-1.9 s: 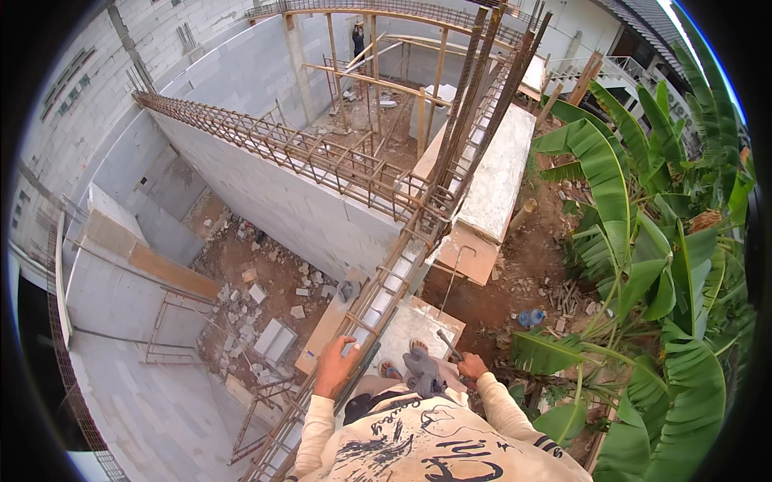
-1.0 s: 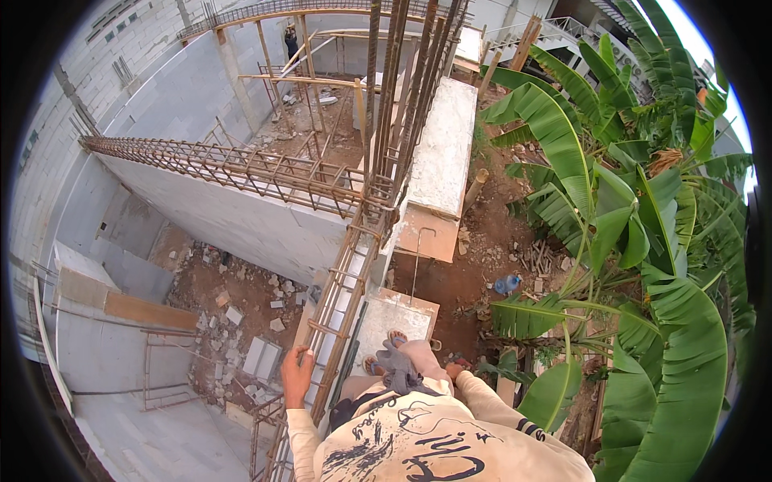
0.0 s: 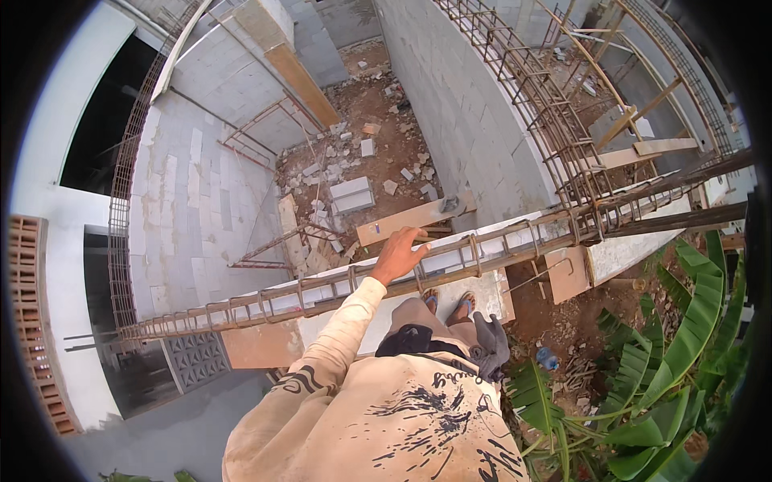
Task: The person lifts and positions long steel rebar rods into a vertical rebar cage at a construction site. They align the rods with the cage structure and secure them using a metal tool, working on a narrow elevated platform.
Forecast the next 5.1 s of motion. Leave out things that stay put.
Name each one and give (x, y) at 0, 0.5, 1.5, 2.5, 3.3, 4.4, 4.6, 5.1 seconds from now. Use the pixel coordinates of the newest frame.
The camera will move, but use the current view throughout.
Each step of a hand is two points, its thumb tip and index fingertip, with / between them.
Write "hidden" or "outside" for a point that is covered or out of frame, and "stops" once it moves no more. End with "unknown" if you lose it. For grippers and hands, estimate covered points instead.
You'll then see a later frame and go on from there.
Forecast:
short metal rebar bending tool: hidden hidden (485, 351) (512, 326) (520, 293) hidden hidden hidden
left hand: (427, 247)/(422, 235) (417, 257)/(415, 253) (411, 262)/(410, 256) (472, 306)/(470, 300) (477, 309)/(478, 286) (366, 286)/(365, 280) (371, 286)/(369, 280) (379, 282)/(377, 278)
right hand: (481, 348)/(482, 348) (528, 343)/(530, 341) (480, 357)/(483, 361) (506, 343)/(507, 335) (516, 312)/(522, 293) (488, 258)/(494, 241) (472, 268)/(475, 251) (468, 268)/(470, 252)

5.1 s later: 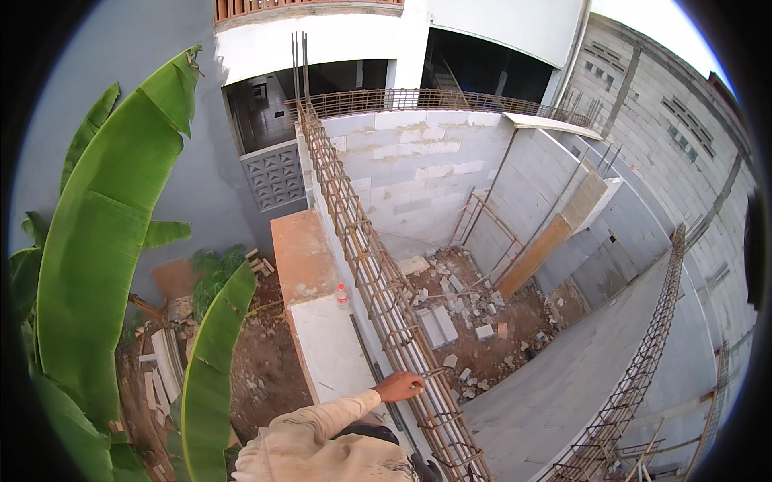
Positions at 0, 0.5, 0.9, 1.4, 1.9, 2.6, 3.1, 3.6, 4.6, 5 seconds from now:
left hand: (421, 389)/(421, 386) (420, 387)/(420, 383) (432, 385)/(432, 380) (424, 384)/(425, 380) (422, 382)/(422, 377) (416, 389)/(416, 384) (413, 391)/(412, 387) (413, 394)/(412, 390) (401, 409)/(399, 405) (399, 414)/(397, 408)
right hand: (436, 455)/(449, 453) (453, 463)/(464, 461) (489, 446)/(494, 442) (471, 419)/(478, 415) (471, 418)/(477, 415) (466, 415)/(469, 423) (463, 414)/(467, 423) stops

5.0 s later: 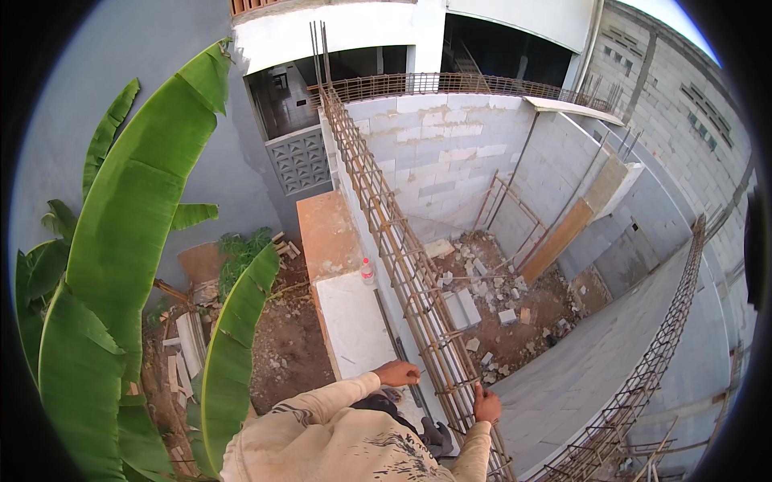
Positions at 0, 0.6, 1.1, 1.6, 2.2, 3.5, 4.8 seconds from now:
short metal rebar bending tool: (458, 386) (459, 385) (459, 384) (457, 384) (457, 383) (460, 383) (468, 481)
left hand: (417, 381)/(416, 376) (421, 384)/(420, 381) (433, 386)/(433, 381) unknown
right hand: (477, 384)/(484, 392) (478, 381)/(482, 391) (480, 379)/(485, 387) (478, 378)/(483, 384) (479, 378)/(485, 385) (487, 374)/(493, 382) outside

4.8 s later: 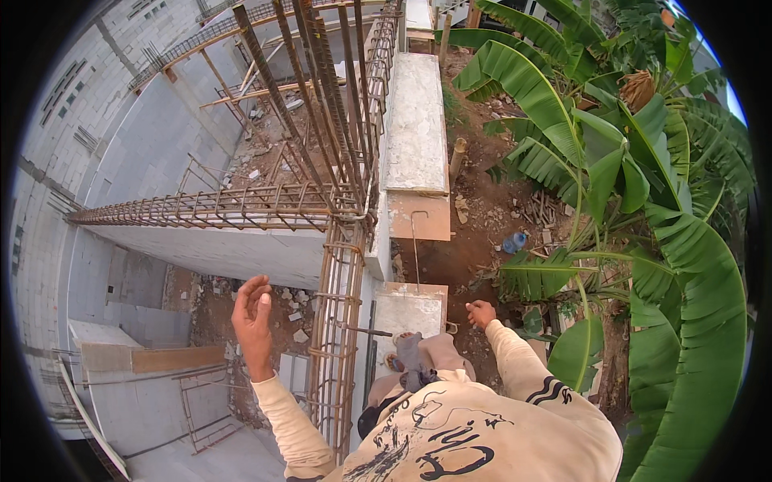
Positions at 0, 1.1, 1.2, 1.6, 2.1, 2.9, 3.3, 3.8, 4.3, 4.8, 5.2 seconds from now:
left hand: (267, 294)/(261, 278) (305, 132)/(245, 128) (310, 140)/(257, 142) (420, 113)/(410, 99) (382, 71)/(377, 68) (371, 42)/(368, 44) (374, 32)/(372, 33) (378, 21)/(375, 22) (371, 36)/(368, 39) (376, 30)/(373, 33) (378, 6)/(381, 10)
right hand: (466, 304)/(467, 310) (518, 270)/(515, 273) (516, 259)/(514, 262) (492, 264)/(492, 268) (464, 154)/(465, 159) (472, 112)/(472, 115) (454, 60)/(454, 63) (415, 32)/(418, 36) (390, 11)/(393, 11) (384, 10)/(389, 12) outside

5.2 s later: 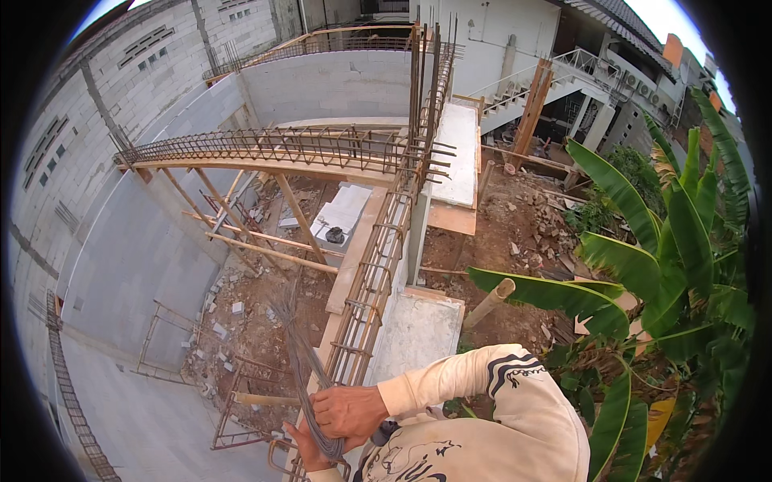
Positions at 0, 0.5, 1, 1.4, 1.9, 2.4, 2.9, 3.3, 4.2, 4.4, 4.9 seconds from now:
bundle of grey tie wire: (308, 392) (251, 478) outside outside outside outside outside outside outside outside outside
rectangular rebar stirrups: (286, 458) (286, 458) (286, 458) (313, 461) (302, 468) outside hidden hidden hidden hidden hidden
left hand: (288, 416)/(306, 398) (239, 476)/(245, 475) outside outside outside outside outside outside outside outside outside
right hand: (347, 449)/(337, 429) outside/(317, 468) (325, 444)/(324, 435) (327, 441)/(331, 430) (316, 433)/(331, 431) outside outside outside unknown

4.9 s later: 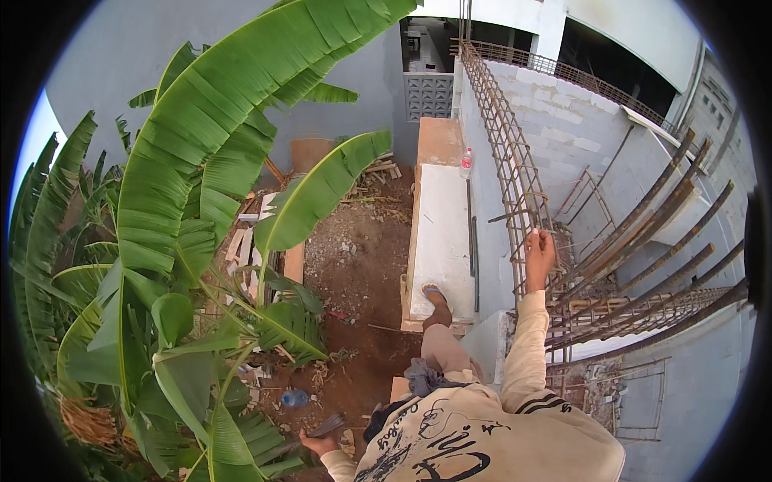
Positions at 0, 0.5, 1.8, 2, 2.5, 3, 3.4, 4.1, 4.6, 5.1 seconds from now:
bundle of grey tie wire: (314, 434) (312, 274) (442, 92) (445, 84) (447, 75) (435, 65) (425, 71) (417, 73) (425, 70) (431, 64)
rectangular rebar stirrups: hidden hidden (465, 89) (468, 79) (466, 78) (456, 64) (485, 77) (487, 84) (481, 58) (481, 58)
left hand: (298, 430)/(308, 424) (306, 265)/(315, 270) (444, 87)/(444, 91) (447, 80)/(448, 85) (447, 71)/(447, 74) (437, 62)/(437, 64) (426, 69)/(427, 70) (416, 71)/(418, 73) (421, 66)/(423, 68) (428, 65)/(429, 68)
right hand: (534, 231)/(533, 232) (548, 213)/(553, 221) (485, 119)/(487, 122) (477, 104)/(478, 107) (460, 114)/(472, 105) (455, 95)/(470, 87) (476, 91)/(495, 86) (482, 99)/(501, 96) (461, 64)/(459, 64) (452, 68)/(451, 69)

